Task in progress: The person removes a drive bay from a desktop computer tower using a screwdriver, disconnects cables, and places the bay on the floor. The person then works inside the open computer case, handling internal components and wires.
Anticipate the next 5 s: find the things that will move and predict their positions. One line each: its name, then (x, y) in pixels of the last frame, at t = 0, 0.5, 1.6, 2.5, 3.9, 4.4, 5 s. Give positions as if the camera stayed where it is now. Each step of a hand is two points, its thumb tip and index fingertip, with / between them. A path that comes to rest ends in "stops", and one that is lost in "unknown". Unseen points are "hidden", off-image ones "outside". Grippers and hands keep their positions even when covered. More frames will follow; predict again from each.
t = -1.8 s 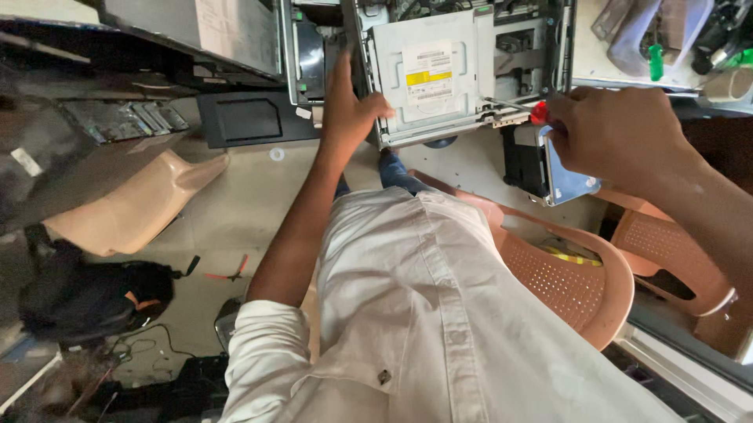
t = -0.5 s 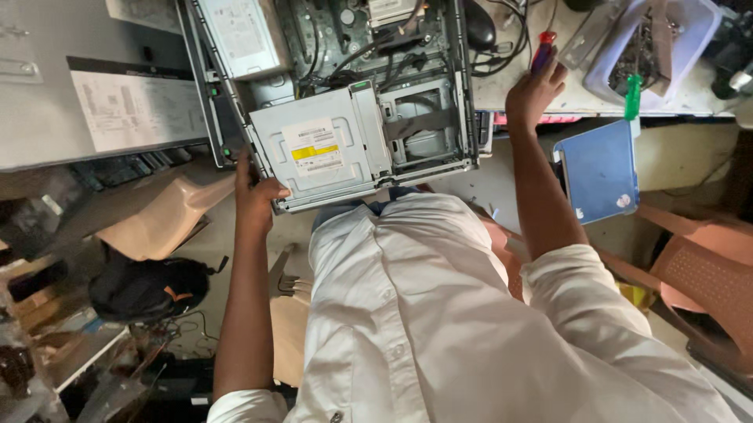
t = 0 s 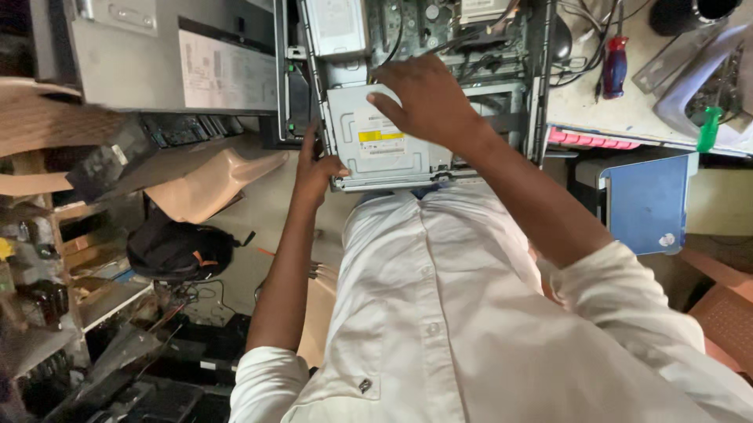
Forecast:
open desktop computer case: (424, 49) (428, 49) (449, 44) (434, 46) (437, 50) (437, 50) (447, 57)
metal drive bay with optical drive: (382, 135) (380, 134) (381, 116) (375, 114) (383, 118) (388, 115) (392, 117)
left hand: (342, 168)/(319, 120) (348, 163)/(323, 113) (349, 160)/(326, 110) (351, 161)/(327, 109) (350, 163)/(326, 106) (351, 162)/(328, 105) (355, 163)/(333, 108)
right hand: (380, 98)/(386, 80) (341, 96)/(373, 90) (365, 50)/(393, 64) (392, 168)/(370, 103) (400, 47)/(412, 49) (396, 43)/(402, 42) (381, 50)/(399, 57)

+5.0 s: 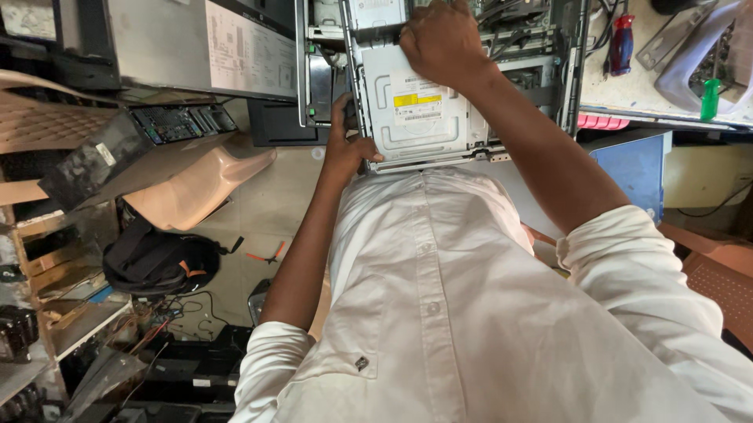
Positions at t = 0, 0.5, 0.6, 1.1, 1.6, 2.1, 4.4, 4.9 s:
open desktop computer case: (471, 41) (468, 38) (466, 37) (473, 33) (476, 46) (465, 29) (455, 36) (450, 30)
left hand: (373, 149)/(350, 92) (371, 146)/(348, 91) (371, 145)/(347, 89) (373, 147)/(349, 86) (369, 164)/(349, 106) (368, 163)/(348, 109) (373, 149)/(348, 102) (370, 148)/(339, 100)
right hand: (405, 32)/(421, 40) (406, 24)/(424, 35) (405, 21)/(426, 34) (412, 17)/(429, 28) (412, 34)/(432, 36) (409, 31)/(421, 22) unknown

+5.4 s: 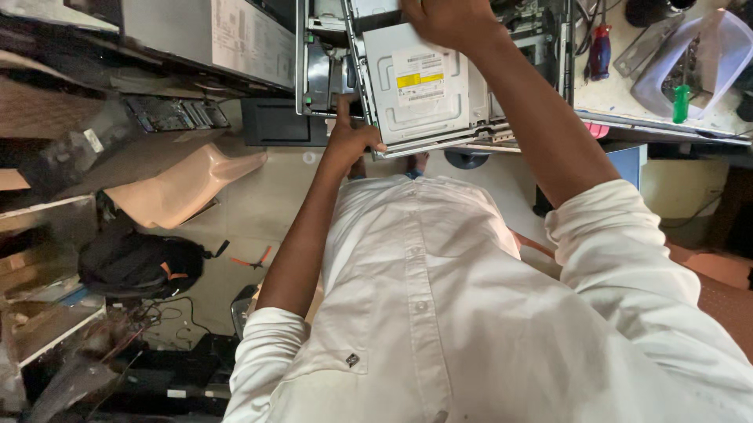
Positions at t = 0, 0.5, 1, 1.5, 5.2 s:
open desktop computer case: (459, 35) (477, 29) (476, 32) (460, 33) (455, 45)
metal drive bay with optical drive: (420, 80) (422, 81) (428, 83) (420, 91) (418, 141)
left hand: (378, 142)/(357, 99) (380, 144)/(357, 100) (381, 138)/(363, 97) (380, 139)/(361, 98) outside
right hand: (416, 1)/(421, 3) outside/(433, 15) outside/(433, 11) outside (445, 212)/(437, 101)

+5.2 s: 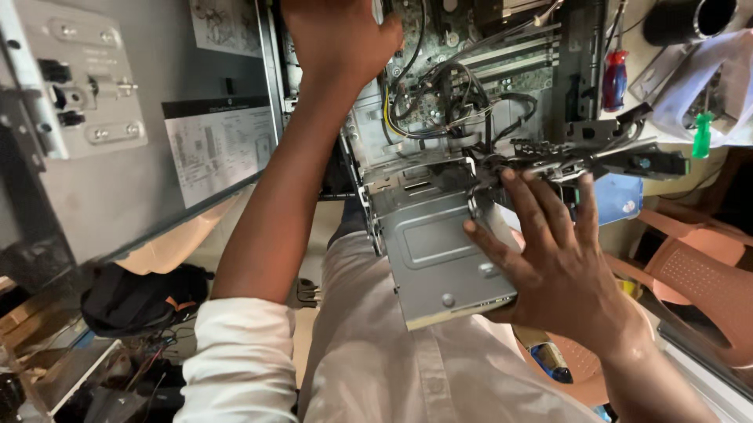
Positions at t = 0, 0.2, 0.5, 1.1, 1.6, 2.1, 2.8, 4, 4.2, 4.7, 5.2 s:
open desktop computer case: (453, 76) (456, 80) (440, 72) (440, 72) (440, 72) (440, 72) (447, 73) (458, 91) (458, 97) (454, 95) (445, 108)
metal drive bay with optical drive: (447, 249) (448, 247) (445, 246) (441, 254) (448, 273) (451, 266) (453, 275) (435, 296) stops
bundle of black and yellow internal cables: (441, 100) (441, 100) (441, 100) (441, 100) (441, 100) (441, 100) (441, 100) (421, 145) (424, 148) (439, 137) (426, 146)
right hand: (484, 319)/(471, 221) (484, 316)/(468, 223) (477, 309)/(469, 224) (461, 308)/(472, 226) (498, 316)/(517, 221) (500, 306)/(517, 248) (506, 299)/(525, 245) (474, 165)/(453, 161) (468, 171)/(448, 162) (503, 136)/(492, 123) (492, 176)/(465, 161)

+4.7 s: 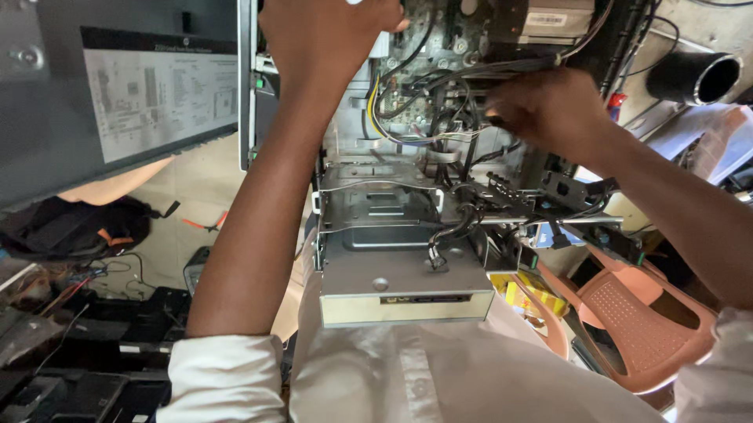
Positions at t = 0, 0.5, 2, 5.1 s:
open desktop computer case: (453, 65) (439, 78) (413, 14) hidden
bundle of black and yellow internal cables: (429, 108) (414, 116) (440, 126) (440, 126)
left hand: (391, 13)/(356, 12) (374, 17)/(342, 16) (289, 234)/(303, 207) (473, 278)/(473, 238)
right hand: (493, 116)/(484, 100) (474, 157)/(449, 136) (575, 225)/(563, 202) unknown

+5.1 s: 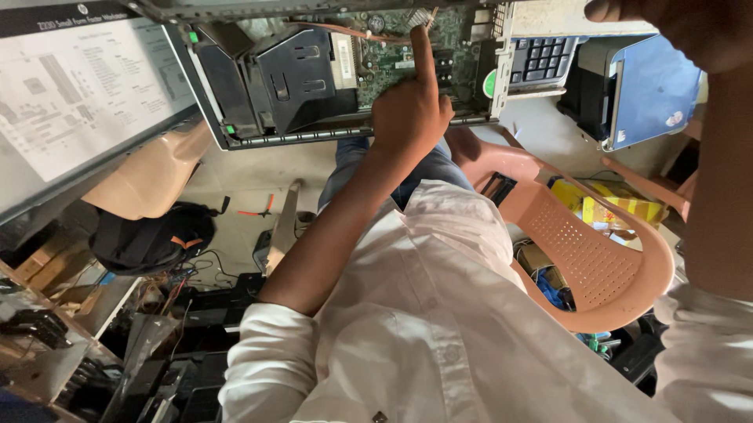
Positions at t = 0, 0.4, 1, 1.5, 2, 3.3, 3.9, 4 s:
bundle of black and yellow internal cables: outside outside outside outside outside (377, 14) (373, 22) (357, 19)
left hand: (435, 94)/(412, 25) (217, 90)/(253, 52) outside (204, 101)/(217, 85) (286, 156)/(292, 136) outside outside outside

